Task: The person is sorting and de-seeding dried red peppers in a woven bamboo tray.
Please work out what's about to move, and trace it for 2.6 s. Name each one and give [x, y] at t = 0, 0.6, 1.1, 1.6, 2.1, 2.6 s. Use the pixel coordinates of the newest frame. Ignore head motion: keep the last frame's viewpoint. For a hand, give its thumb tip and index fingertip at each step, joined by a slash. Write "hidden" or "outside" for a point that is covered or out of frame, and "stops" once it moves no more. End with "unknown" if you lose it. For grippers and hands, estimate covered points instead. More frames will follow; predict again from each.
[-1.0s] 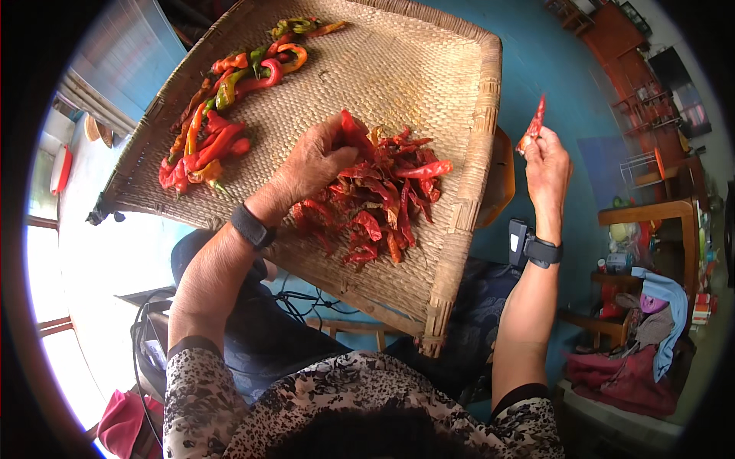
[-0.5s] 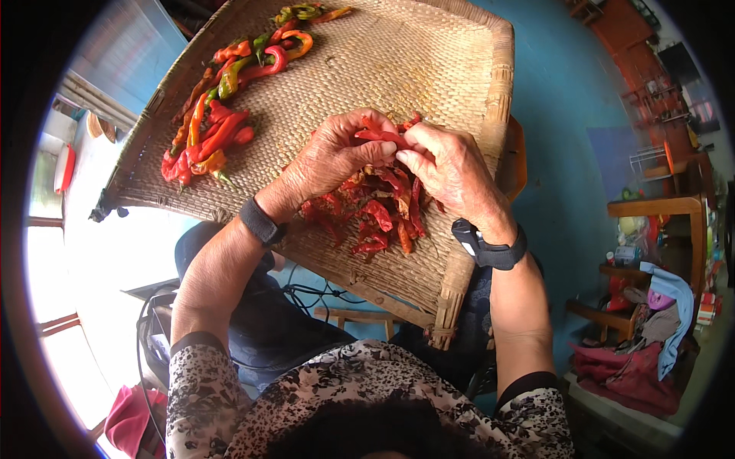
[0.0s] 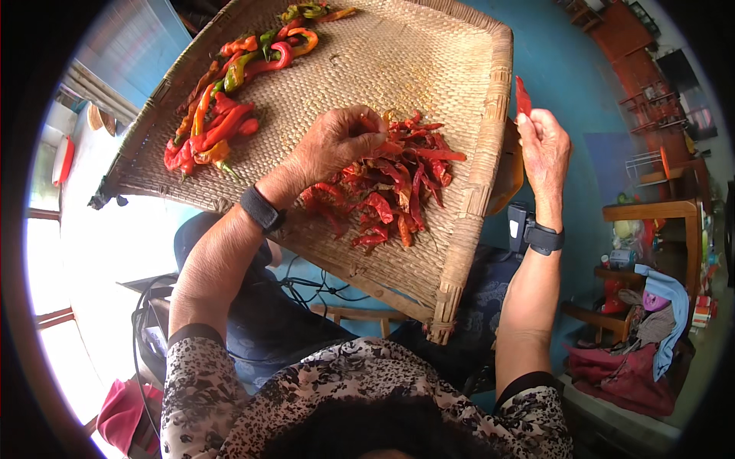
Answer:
dried red pepper: [387, 149] [400, 149] [514, 133] hidden hidden hidden
dried red pepper: [438, 154] [438, 154] [438, 154] [434, 160] [532, 103] hidden
dried red pepper: hidden hidden hidden hidden [381, 114] [411, 132]
left hand: [384, 137]/[385, 134] [389, 139]/[393, 131] [349, 159]/[365, 144] [358, 151]/[358, 148] [364, 125]/[369, 120] [389, 142]/[394, 134]
right hand: [519, 118]/[522, 123] [414, 154]/[417, 150] [522, 124]/[529, 117] [454, 166]/[452, 158] [526, 121]/[526, 121] [417, 142]/[419, 127]

